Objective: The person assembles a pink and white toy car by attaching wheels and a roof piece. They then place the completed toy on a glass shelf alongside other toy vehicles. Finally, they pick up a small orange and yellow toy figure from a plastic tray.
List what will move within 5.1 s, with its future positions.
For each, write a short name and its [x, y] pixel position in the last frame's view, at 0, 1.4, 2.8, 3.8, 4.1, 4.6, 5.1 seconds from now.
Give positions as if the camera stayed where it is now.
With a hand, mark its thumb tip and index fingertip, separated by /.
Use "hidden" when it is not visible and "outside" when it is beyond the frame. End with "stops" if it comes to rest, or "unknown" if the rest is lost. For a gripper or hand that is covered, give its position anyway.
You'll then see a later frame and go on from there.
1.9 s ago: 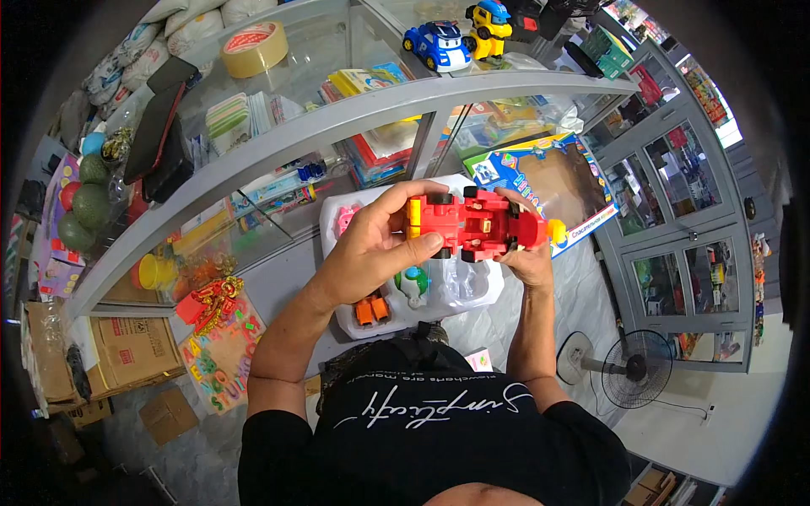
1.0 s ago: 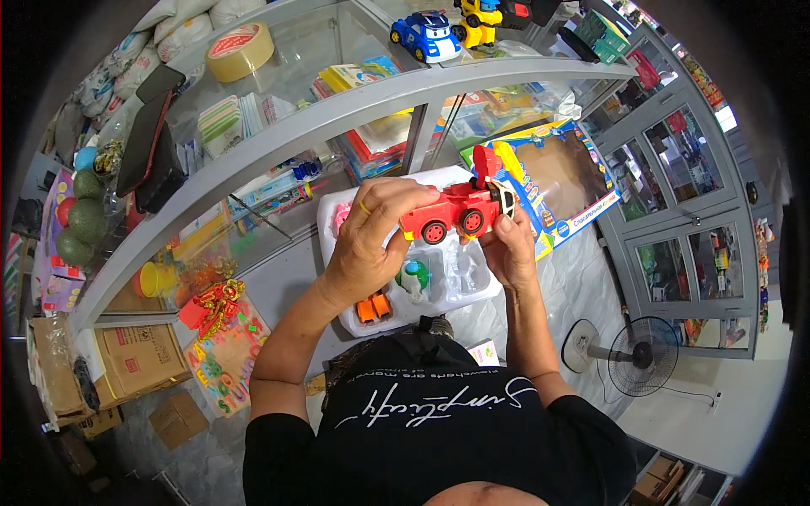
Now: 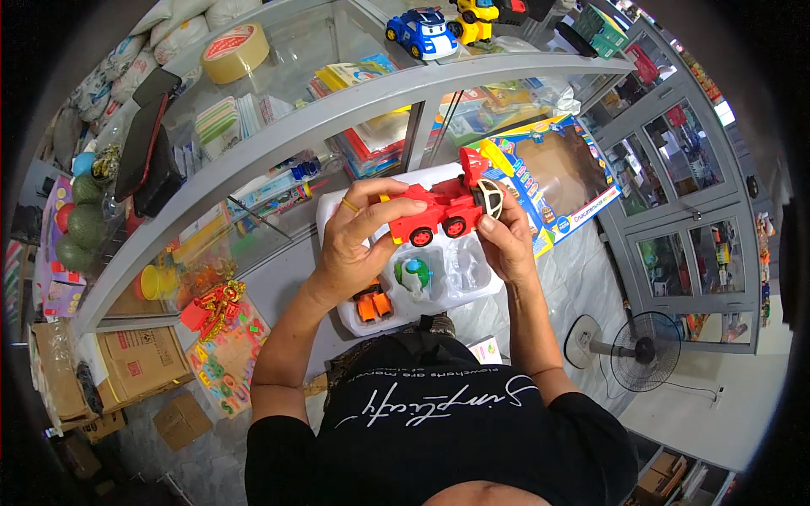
red toy fire truck: [443, 207] [452, 183] [348, 41] [352, 43] [354, 38] [344, 44] [344, 44]
left hand: [403, 230]/[424, 208] [389, 205]/[431, 195] [309, 99]/[301, 73] [332, 38]/[329, 30] [330, 36]/[321, 27] [298, 34]/[303, 22] [345, 238]/[339, 222]
right hand: [480, 221]/[472, 179] [483, 217]/[478, 162] [356, 58]/[390, 34] [353, 50]/[365, 19] [354, 46]/[363, 14] [450, 183]/[453, 177] [465, 260]/[466, 256]

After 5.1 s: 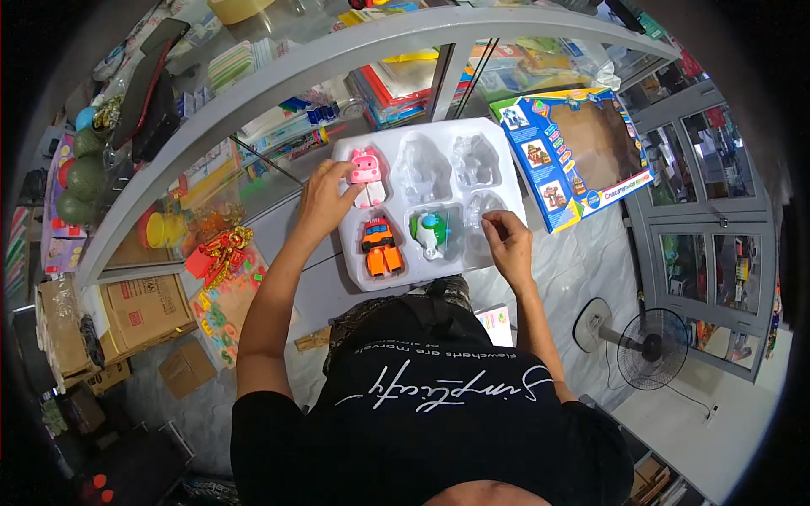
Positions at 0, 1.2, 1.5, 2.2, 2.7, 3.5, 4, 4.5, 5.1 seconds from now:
pink and white toy car: [366, 176] [359, 162] [456, 186] [551, 187] [518, 193] [540, 221] [537, 233] [535, 228] [532, 227]
left hand: [360, 186]/[355, 169] [366, 154]/[356, 138] [461, 170]/[459, 148] [538, 191]/[533, 159] [490, 169]/[501, 163] [510, 225]/[531, 191] [504, 250]/[532, 208] [506, 224]/[521, 200] [512, 231]/[519, 193]
right hand: [487, 221]/[488, 218] [454, 233]/[457, 213] [503, 185]/[481, 174] [565, 203]/[566, 171] [539, 207]/[536, 176] [551, 255]/[581, 215] [550, 268]/[581, 217] [563, 234]/[560, 212] [562, 224]/[556, 216]

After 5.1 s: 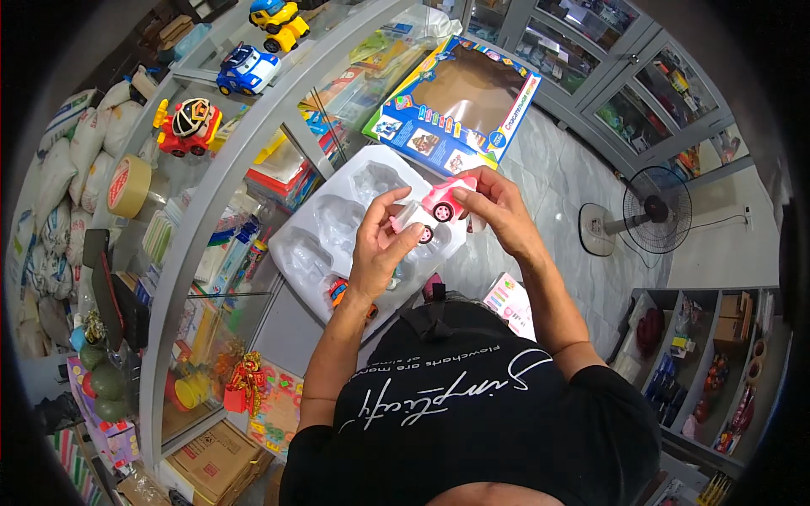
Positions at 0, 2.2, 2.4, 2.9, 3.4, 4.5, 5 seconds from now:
pink and white toy car: [438, 211] [442, 217] [441, 216] [439, 216] [436, 208] [430, 202] [429, 197]
left hand: [420, 229]/[410, 194] [413, 239]/[414, 213] [413, 239]/[413, 214] [423, 247]/[412, 211] [419, 237]/[409, 198] [395, 197]/[410, 201] [383, 180]/[407, 199]

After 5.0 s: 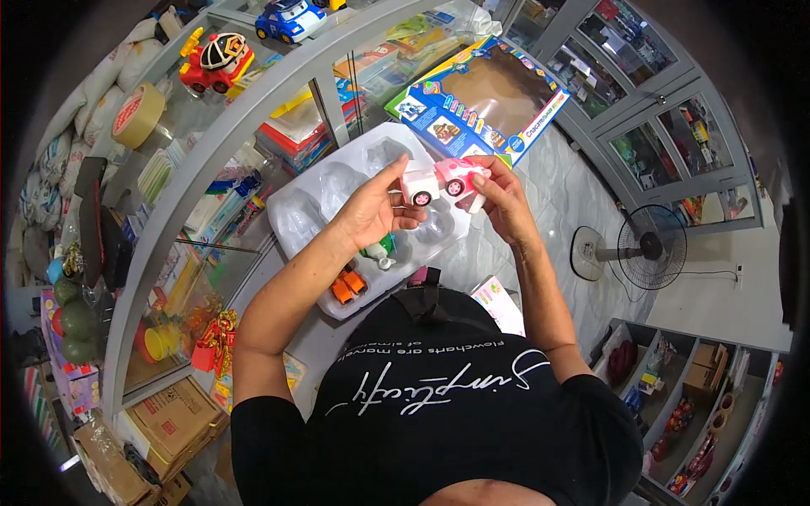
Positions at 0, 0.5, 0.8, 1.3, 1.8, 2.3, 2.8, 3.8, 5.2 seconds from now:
pink and white toy car: [444, 183] [446, 179] [451, 178] [451, 180] [455, 175] [451, 167] [457, 177] [457, 183] [452, 188]
left hand: [402, 157]/[421, 181] [419, 184]/[411, 153] [420, 186]/[413, 155] [430, 214]/[417, 150] [429, 183]/[424, 142] [396, 151]/[419, 159] [406, 160]/[429, 166] [410, 165]/[432, 174] [394, 156]/[437, 174]
right hand: [475, 176]/[468, 163] [479, 178]/[470, 166] [481, 186]/[480, 160] [478, 201]/[482, 155] [501, 162]/[473, 154] [488, 194]/[479, 146] [497, 190]/[483, 149] [477, 210]/[480, 155] [466, 219]/[476, 158]

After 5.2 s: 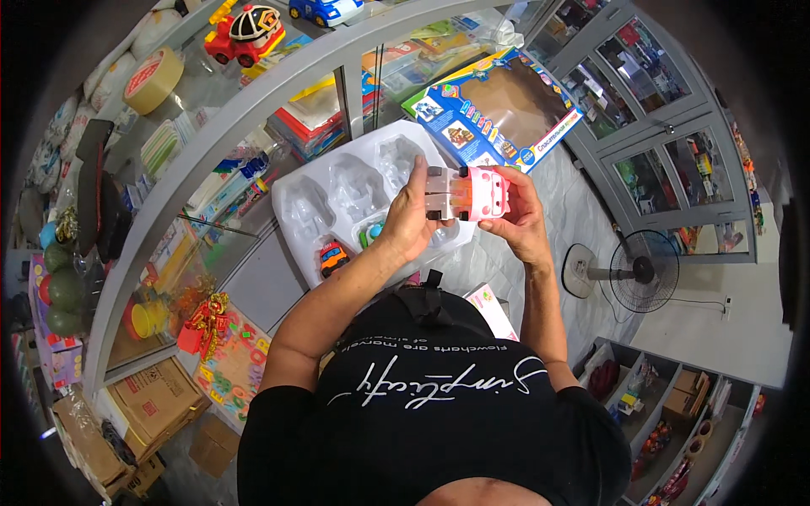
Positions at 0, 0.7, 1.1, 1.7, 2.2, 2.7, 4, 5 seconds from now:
pink and white toy car: [467, 194] [471, 188] [462, 180] [463, 188] [455, 184] [447, 168] [464, 165] [475, 171]
left hand: [413, 155]/[453, 178] [421, 157]/[459, 175] [426, 153]/[444, 171] [434, 167]/[448, 179] [423, 166]/[439, 174] [411, 164]/[431, 163] [423, 163]/[444, 156] [440, 189]/[458, 160]
right hand: [477, 226]/[494, 167] [489, 211]/[498, 160] [491, 183]/[477, 165] [481, 199]/[482, 163] [470, 200]/[482, 158] [455, 186]/[477, 149] [493, 183]/[486, 123] [512, 158]/[501, 149]

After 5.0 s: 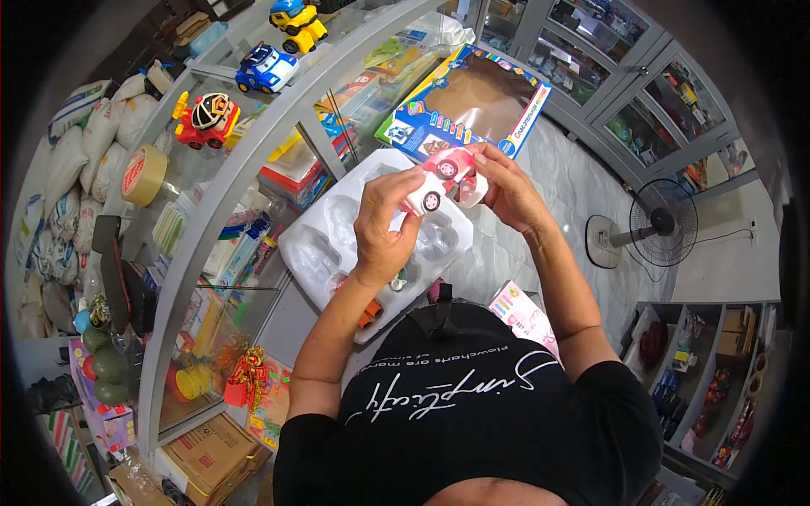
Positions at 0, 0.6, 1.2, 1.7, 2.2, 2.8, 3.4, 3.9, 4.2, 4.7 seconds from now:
pink and white toy car: [443, 181] [430, 166] [407, 140] [370, 140] [371, 141] [383, 150] [398, 154] [400, 152] [400, 161] [420, 150]
left hand: [416, 207]/[420, 177] [390, 199]/[410, 171] [377, 167]/[367, 136] [361, 156]/[323, 145] [362, 159]/[327, 149] [360, 156]/[342, 142] [364, 154]/[374, 156] [361, 155]/[382, 155] [362, 166]/[384, 159] [373, 169]/[392, 157]
right hand: [476, 157]/[464, 152] [461, 147]/[440, 127] [446, 119]/[426, 99] [402, 125]/[410, 117] [400, 126]/[406, 122] [415, 158]/[416, 122] [428, 148]/[427, 120] [431, 141]/[430, 124] [431, 145]/[431, 136] [451, 134]/[444, 118]

